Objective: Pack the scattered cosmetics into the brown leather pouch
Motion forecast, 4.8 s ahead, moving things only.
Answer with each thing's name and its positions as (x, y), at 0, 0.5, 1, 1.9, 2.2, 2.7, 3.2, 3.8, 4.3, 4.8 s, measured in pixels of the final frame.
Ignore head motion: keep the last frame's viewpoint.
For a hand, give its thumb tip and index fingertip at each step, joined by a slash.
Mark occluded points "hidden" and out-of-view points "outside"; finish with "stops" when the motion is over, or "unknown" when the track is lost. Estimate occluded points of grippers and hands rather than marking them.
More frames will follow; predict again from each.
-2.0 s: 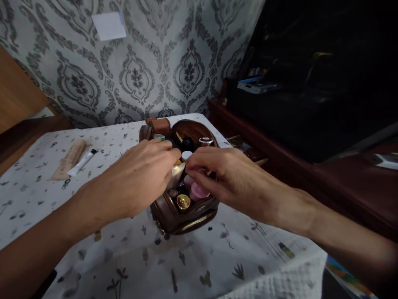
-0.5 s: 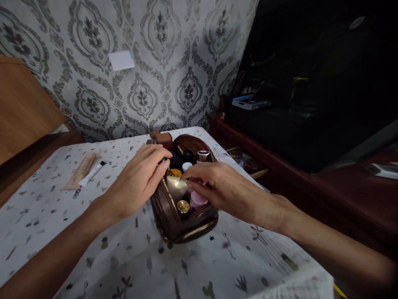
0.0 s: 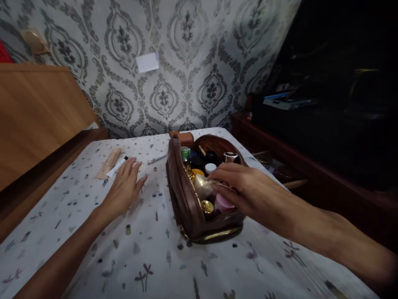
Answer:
pale pink tube with red markings: (158, 159) (158, 159) (158, 159) (138, 173) (136, 192) (132, 231) (122, 242) (127, 239) (119, 259) outside
left hand: (144, 175)/(142, 165) (150, 163)/(147, 156) (134, 164)/(134, 166) (144, 175)/(139, 166) (135, 194)/(138, 185) (125, 243)/(134, 219) (121, 241)/(123, 236) (128, 227)/(117, 238) (123, 243)/(121, 244) (162, 244)/(169, 223)
right hand: (212, 182)/(214, 193) (208, 194)/(190, 188) (151, 255)/(151, 266) (141, 243)/(134, 248) (142, 240)/(134, 245) (147, 234)/(137, 225) (139, 244)/(133, 239) (142, 243)/(145, 242) (123, 280)/(134, 269) (162, 289)/(163, 271)

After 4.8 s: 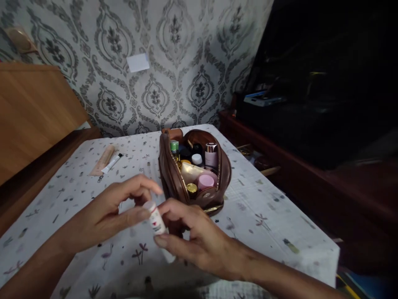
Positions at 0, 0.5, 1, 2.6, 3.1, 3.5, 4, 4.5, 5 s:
shiny gold tube: (192, 173) (199, 173) (185, 171) (184, 170) (185, 169) stops
pale pink tube with red markings: (160, 230) (248, 157) (230, 158) hidden hidden hidden hidden (199, 144) (199, 144)
left hand: (153, 206)/(160, 196) (193, 166)/(192, 173) (178, 158)/(176, 166) (170, 160)/(175, 168) (171, 160)/(175, 168) (175, 160)/(177, 167) (185, 151)/(184, 159) (107, 156)/(102, 151) (117, 161)/(110, 155)
right hand: (154, 238)/(155, 229) (245, 152)/(246, 159) (228, 153)/(231, 150) (190, 136)/(186, 135) (192, 140)/(190, 141) unknown

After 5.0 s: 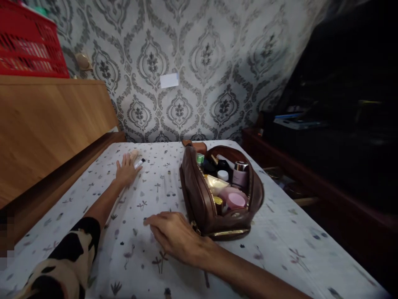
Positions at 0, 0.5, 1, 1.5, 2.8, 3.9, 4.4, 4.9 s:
white tube with black cap: (139, 164) (149, 168) (149, 185) (148, 210) (145, 215) stops
left hand: (141, 166)/(135, 159) (150, 169)/(146, 167) (149, 184)/(148, 180) (149, 202)/(148, 193) (144, 215)/(146, 221) (147, 223)/(148, 217) (146, 222)/(145, 223) (145, 221)/(146, 219)
right hand: (155, 228)/(146, 228) (161, 220)/(152, 217) (161, 220)/(153, 218) (166, 214)/(159, 201) (158, 216)/(156, 215) (159, 209)/(160, 215) (159, 209)/(163, 219) (159, 210)/(157, 207)

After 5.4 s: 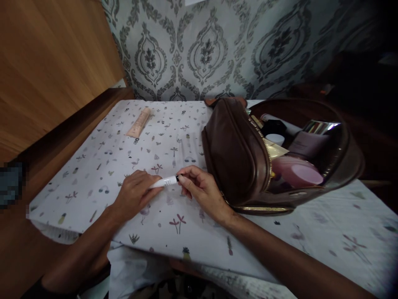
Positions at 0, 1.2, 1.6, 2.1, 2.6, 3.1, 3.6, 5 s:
shiny gold tube: (275, 150) (275, 150) (275, 150) (275, 150) (275, 150) (275, 150) hidden (266, 154)
white tube with black cap: (164, 182) (161, 174) (159, 174) (163, 180) (176, 180) (220, 174) (295, 128) (383, 63)
left hand: (162, 186)/(163, 182) (153, 177)/(152, 169) (152, 176)/(150, 168) (153, 175)/(153, 172) (182, 170)/(178, 164) (203, 173)/(201, 127) (236, 174)/(237, 154) (286, 174)/(270, 153)
right hand: (178, 176)/(178, 178) (181, 170)/(182, 177) (181, 173)/(179, 174) (173, 187)/(173, 185) (170, 197)/(176, 193) (224, 195)/(225, 181) (330, 141)/(333, 125) (360, 78)/outside

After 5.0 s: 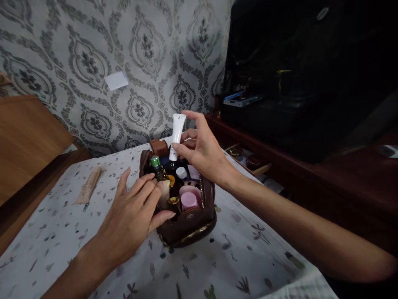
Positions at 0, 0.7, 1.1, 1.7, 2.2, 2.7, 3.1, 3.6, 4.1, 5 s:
white tube with black cap: (177, 138) (171, 151) (166, 164) (164, 170) (165, 175) (163, 177) (163, 177) (168, 173) hidden hidden
left hand: (170, 208)/(164, 192) (170, 206)/(166, 191) (170, 206)/(165, 193) (167, 205)/(162, 197) (155, 212)/(155, 182) (131, 221)/(134, 197) (135, 218)/(139, 196) (136, 222)/(141, 205) (131, 223)/(137, 209) (163, 200)/(166, 193)
right hand: (173, 146)/(178, 113) (169, 154)/(160, 140) (170, 168)/(157, 161) (169, 179)/(163, 174) (171, 178)/(164, 175) (171, 200)/(183, 207) (168, 216)/(177, 222) (168, 217)/(174, 224) (170, 170)/(166, 171) unknown

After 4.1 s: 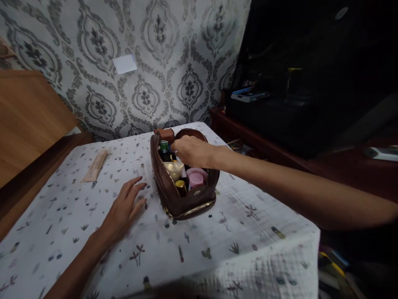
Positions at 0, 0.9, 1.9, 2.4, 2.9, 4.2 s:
white tube with black cap: hidden hidden (177, 176) (178, 174) (177, 170) (173, 164)
left hand: (142, 197)/(147, 187) (176, 176)/(176, 172) (173, 174)/(177, 186) (159, 174)/(164, 163) (141, 183)/(146, 174) (162, 149)/(161, 146)

